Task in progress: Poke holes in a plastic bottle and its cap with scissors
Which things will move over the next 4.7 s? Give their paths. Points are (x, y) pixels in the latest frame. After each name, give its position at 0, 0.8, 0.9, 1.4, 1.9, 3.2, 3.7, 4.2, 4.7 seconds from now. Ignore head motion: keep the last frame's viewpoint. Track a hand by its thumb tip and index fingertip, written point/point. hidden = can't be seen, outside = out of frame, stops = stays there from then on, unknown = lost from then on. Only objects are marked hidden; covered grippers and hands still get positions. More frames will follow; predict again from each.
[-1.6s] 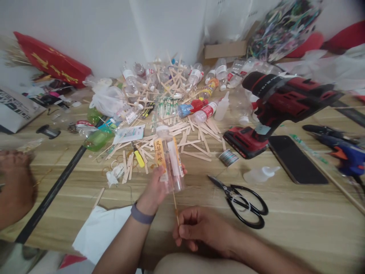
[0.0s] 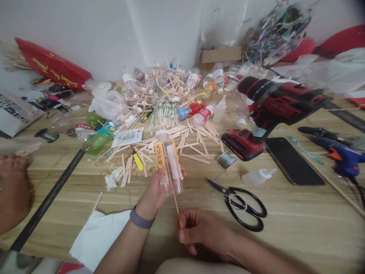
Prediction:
white plastic ring on a string: (238, 202) (212, 180) (211, 179) (202, 174) (188, 170) hidden hidden (174, 158) (179, 158)
left hand: (165, 166)/(173, 164) (164, 165)/(173, 163) (165, 166)/(173, 163) (165, 166)/(174, 164) (165, 165)/(174, 164) (166, 165)/(174, 160) (167, 165)/(179, 162) (168, 164)/(182, 164) (172, 164)/(182, 167)
right hand: (179, 239)/(183, 233) (179, 228)/(175, 238) (177, 235)/(181, 238) (177, 243)/(182, 244) (178, 241)/(184, 237) (178, 234)/(179, 226) (178, 237)/(182, 230) (177, 233)/(181, 231) (176, 220)/(185, 219)

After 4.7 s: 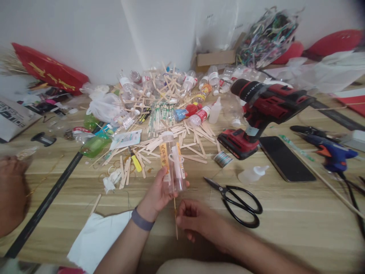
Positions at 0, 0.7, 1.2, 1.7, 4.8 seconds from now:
clear plastic bottle with orange label: (172, 162) (178, 168) (170, 163) (167, 163) (177, 167)
thin wooden skewer: (175, 201) (173, 209) (165, 201) (162, 201) (171, 200)
white plastic ring on a string: (176, 158) (199, 170) (269, 165) hidden hidden
left hand: (170, 164)/(179, 167) (177, 173)/(182, 173) (167, 164)/(174, 166) (163, 161)/(172, 166) (172, 173)/(180, 175)
right hand: (174, 218)/(183, 218) (201, 175)/(203, 182) (285, 163)/(276, 184) unknown

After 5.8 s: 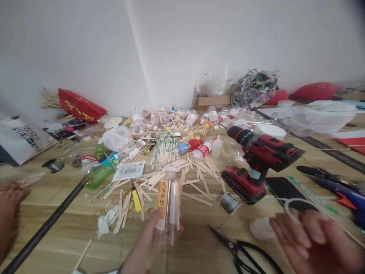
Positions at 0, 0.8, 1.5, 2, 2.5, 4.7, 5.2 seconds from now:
clear plastic bottle with orange label: (169, 205) (186, 221) (166, 202) (168, 205) (177, 211) (181, 216) (184, 218)
thin wooden skewer: (164, 253) (176, 273) (162, 251) (165, 255) (168, 266) (172, 273) outside
white plastic ring on a string: (301, 211) (220, 233) hidden hidden (238, 232) (216, 234) (233, 235)
left hand: (163, 206)/(173, 210) (181, 226)/(190, 224) (163, 203)/(171, 206) (165, 203)/(172, 207) (170, 216)/(179, 217) (173, 222)/(185, 224) (179, 227)/(188, 218)
right hand: (310, 214)/(305, 246) (228, 238)/(226, 263) unknown

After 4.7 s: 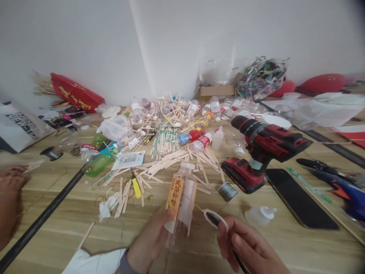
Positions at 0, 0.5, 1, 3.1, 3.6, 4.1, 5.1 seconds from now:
clear plastic bottle with orange label: (181, 203) (184, 205) (191, 212) (165, 188) (170, 191) (180, 197) (176, 194)
thin wooden skewer: (172, 253) (173, 255) (176, 261) (160, 237) (164, 241) (171, 248) (164, 247)
white plastic ring on a string: (216, 220) (232, 221) (216, 216) hidden hidden (246, 229) (253, 222)
left hand: (173, 208)/(185, 210) (179, 213)/(187, 204) (190, 220)/(193, 210) (166, 192)/(166, 192) (166, 194)/(171, 194) (176, 204)/(183, 202) (171, 199)/(177, 199)
right hand: (234, 232)/(218, 241) (248, 217)/(245, 248) (227, 227)/(220, 244) unknown

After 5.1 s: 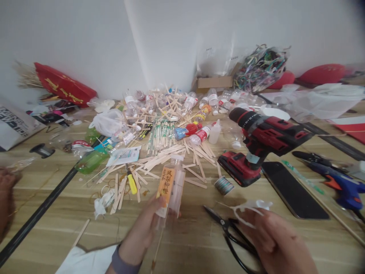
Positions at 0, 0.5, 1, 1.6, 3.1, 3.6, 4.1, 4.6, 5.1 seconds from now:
clear plastic bottle with orange label: (171, 190) (175, 194) (175, 200) (179, 210) (162, 186) (154, 181) (157, 183) (153, 184) (158, 188)
thin wooden skewer: (159, 243) (161, 246) (158, 251) (156, 264) (156, 236) (152, 226) (153, 235) (150, 242) (154, 248)
white plastic ring on a string: (249, 216) hidden hidden (246, 239) hidden hidden (317, 210) (217, 229) (211, 227)
left hand: (166, 195)/(173, 195) (168, 203)/(176, 200) (166, 209)/(180, 199) (168, 222)/(181, 205) (160, 189)/(165, 189) (152, 185)/(158, 183) (153, 184)/(163, 187) (148, 187)/(161, 183) (153, 192)/(167, 188)

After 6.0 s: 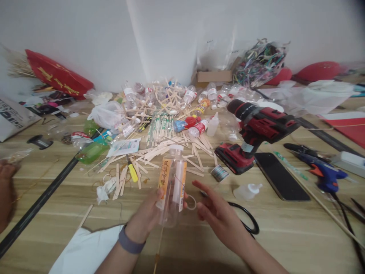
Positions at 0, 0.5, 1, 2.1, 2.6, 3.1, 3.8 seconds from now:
clear plastic bottle with orange label: (172, 185) (152, 173) (145, 170) (145, 169) (145, 169) (146, 169) (152, 171)
thin wooden skewer: (161, 238) (163, 224) (167, 212) (167, 211) (166, 210) (166, 210) (168, 215)
white plastic ring on a string: (190, 202) (178, 197) (170, 187) (171, 186) (168, 183) (166, 174) (163, 162)
left hand: (165, 187)/(178, 187) (147, 178)/(162, 173) (145, 174)/(155, 169) (146, 172)/(154, 168) (147, 171)/(155, 167) (148, 171)/(154, 165) (153, 172)/(158, 168)
right hand: (197, 202)/(193, 185) (172, 245)/(177, 251) (174, 245)/(181, 248) (180, 230)/(177, 253) (179, 229)/(179, 251) (179, 234)/(180, 248) (174, 239)/(179, 267)

